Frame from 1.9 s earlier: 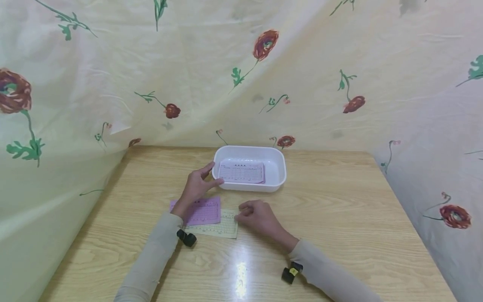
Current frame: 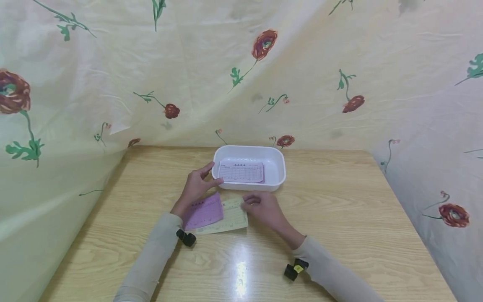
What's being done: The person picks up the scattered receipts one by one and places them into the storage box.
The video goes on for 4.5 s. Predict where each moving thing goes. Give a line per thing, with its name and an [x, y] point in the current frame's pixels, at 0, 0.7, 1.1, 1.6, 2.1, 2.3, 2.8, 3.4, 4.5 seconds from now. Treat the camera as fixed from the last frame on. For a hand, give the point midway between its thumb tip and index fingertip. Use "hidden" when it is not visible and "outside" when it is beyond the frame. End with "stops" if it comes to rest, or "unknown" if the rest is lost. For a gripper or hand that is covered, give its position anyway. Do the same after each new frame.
pale yellow receipt: [226, 217] [243, 210] [249, 207] [254, 200] [255, 180] [254, 173] [251, 161] [242, 166] [241, 173]
right hand: [250, 204] [268, 197] [278, 196] [287, 189] [290, 172] [290, 165] [284, 157] [270, 158] [266, 156]

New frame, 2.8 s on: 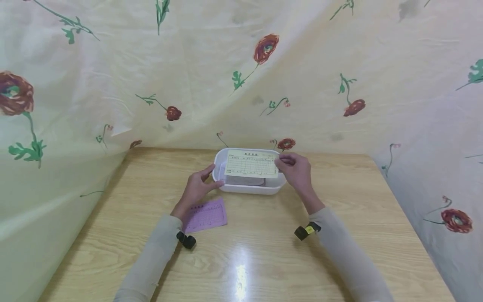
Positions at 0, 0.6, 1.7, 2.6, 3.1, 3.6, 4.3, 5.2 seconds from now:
pale yellow receipt: [251, 164] [243, 169] [242, 177] stops
right hand: [285, 160] [271, 161] [267, 159] [245, 190] [236, 202] [230, 203] [230, 207] [241, 206]

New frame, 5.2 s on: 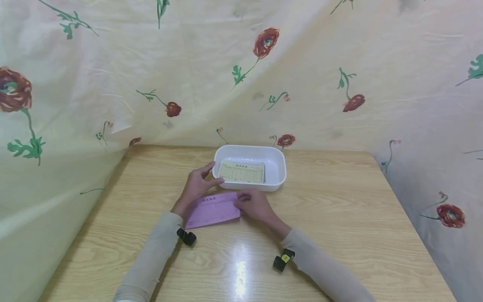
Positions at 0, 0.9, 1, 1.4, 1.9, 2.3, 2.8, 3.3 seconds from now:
purple receipt: [213, 210] [240, 208] [243, 208] [247, 203] [248, 188] [249, 174] [249, 163] [249, 161]
right hand: [242, 201] [272, 200] [274, 200] [278, 196] [282, 183] [283, 171] [281, 160] [276, 159]

